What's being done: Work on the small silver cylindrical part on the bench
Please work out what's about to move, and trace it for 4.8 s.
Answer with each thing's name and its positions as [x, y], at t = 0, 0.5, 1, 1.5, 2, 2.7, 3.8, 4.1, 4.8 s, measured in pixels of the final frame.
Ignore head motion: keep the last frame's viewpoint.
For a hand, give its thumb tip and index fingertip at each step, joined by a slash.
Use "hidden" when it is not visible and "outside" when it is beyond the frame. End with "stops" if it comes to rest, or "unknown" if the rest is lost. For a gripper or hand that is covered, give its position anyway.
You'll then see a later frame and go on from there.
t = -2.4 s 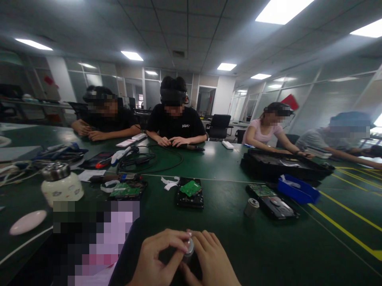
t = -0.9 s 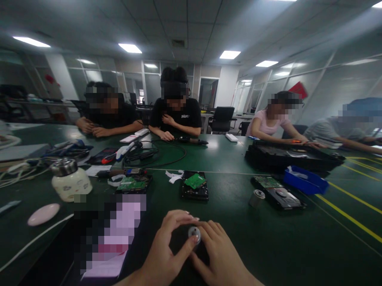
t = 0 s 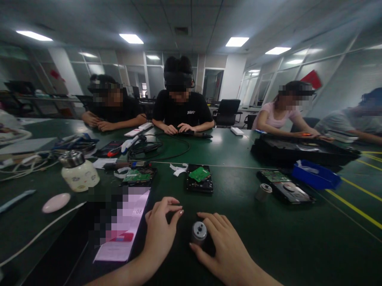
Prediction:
left hand: [179, 209]/[179, 207] [185, 213]/[183, 211] [197, 230]/[200, 226] [196, 230]/[200, 226] [190, 220]/[187, 223] [177, 207]/[177, 202] [198, 227]/[200, 224] [198, 229]/[206, 225] [197, 230]/[199, 225]

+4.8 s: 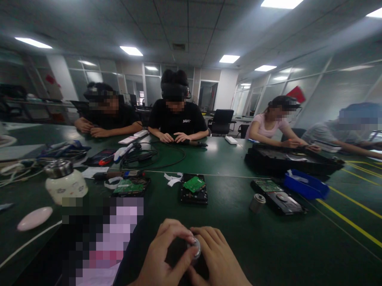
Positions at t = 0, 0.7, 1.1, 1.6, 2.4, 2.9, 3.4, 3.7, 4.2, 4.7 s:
left hand: [189, 246]/[191, 240] [189, 245]/[183, 245] [187, 252]/[194, 246] [188, 249]/[190, 249] [190, 266]/[190, 227] [188, 265]/[191, 230] [195, 261]/[197, 234] [196, 261]/[201, 233] [195, 261]/[203, 242] [193, 261]/[203, 237]
right hand: [189, 267]/[186, 246] [189, 265]/[184, 249] [189, 272]/[184, 250] [189, 272]/[187, 252] [193, 251]/[191, 249] [206, 225]/[203, 224] [208, 224]/[204, 222] [200, 240]/[194, 237] [200, 242]/[190, 238] [199, 244]/[193, 240]

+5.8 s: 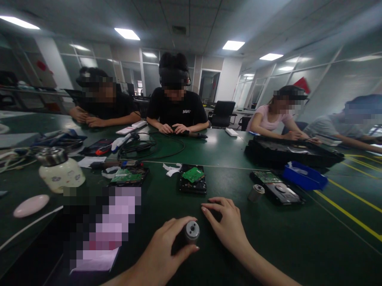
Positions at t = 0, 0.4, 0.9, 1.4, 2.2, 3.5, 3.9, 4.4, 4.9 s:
left hand: [194, 246]/[198, 221] [194, 246]/[197, 220] [191, 245]/[199, 228] [192, 245]/[201, 229] [196, 247]/[200, 224] [196, 247]/[200, 225] [195, 245]/[200, 225] [195, 245]/[201, 232] [195, 247]/[203, 228]
right hand: [204, 208]/[202, 205] [204, 211]/[197, 209] [194, 227]/[185, 225] [198, 230]/[197, 232] [206, 207]/[210, 208] [206, 212]/[212, 218] [208, 212]/[208, 216] [203, 227]/[201, 239] [202, 229]/[198, 238]

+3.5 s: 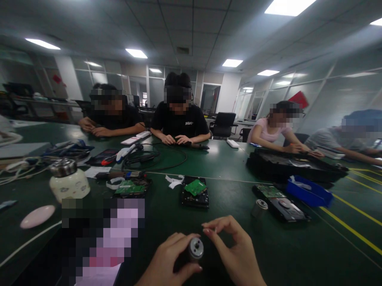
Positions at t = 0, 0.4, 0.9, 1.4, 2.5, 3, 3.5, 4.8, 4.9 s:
small silver cylindrical motor: [196, 249] [195, 249] [195, 250] [195, 252] [194, 248] [196, 247] [196, 256] [194, 264] [195, 264]
left hand: [198, 267]/[203, 242] [197, 264]/[202, 242] [197, 264]/[204, 250] [198, 267]/[205, 245] [193, 265]/[196, 232] [192, 260]/[203, 254] [190, 258]/[196, 252] [188, 255]/[192, 249] [188, 256]/[194, 251]
right hand: [209, 229]/[214, 235] [210, 228]/[210, 233] [206, 245]/[204, 257] [205, 247]/[201, 256] [209, 269]/[200, 252] [204, 249]/[194, 240] [192, 274]/[187, 254] [187, 283]/[185, 259] [188, 283]/[186, 261]

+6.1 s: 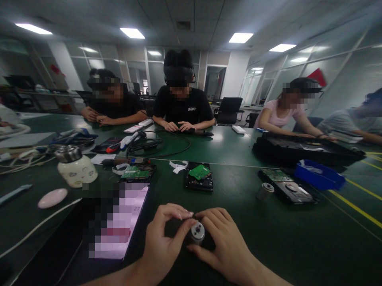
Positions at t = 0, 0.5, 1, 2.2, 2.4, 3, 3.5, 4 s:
left hand: [188, 218]/[181, 217] [185, 209]/[182, 207] [196, 234]/[186, 232] [199, 237]/[196, 235] [198, 236]/[194, 227] [198, 234]/[192, 230] [198, 235]/[194, 229] [198, 230]/[195, 205]
right hand: [189, 247]/[194, 229] [192, 241]/[195, 225] [192, 242]/[201, 236] [190, 242]/[196, 240] [190, 243]/[196, 239] [189, 244]/[196, 240] [190, 245]/[195, 240] [192, 240]/[197, 238]

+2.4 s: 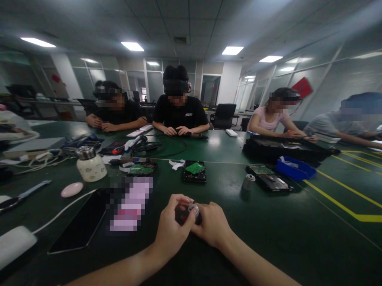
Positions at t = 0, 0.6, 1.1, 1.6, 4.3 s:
left hand: [193, 208]/[189, 202] [192, 207]/[188, 204] [192, 207]/[190, 203] [193, 204]/[190, 186] [185, 189]/[185, 177]

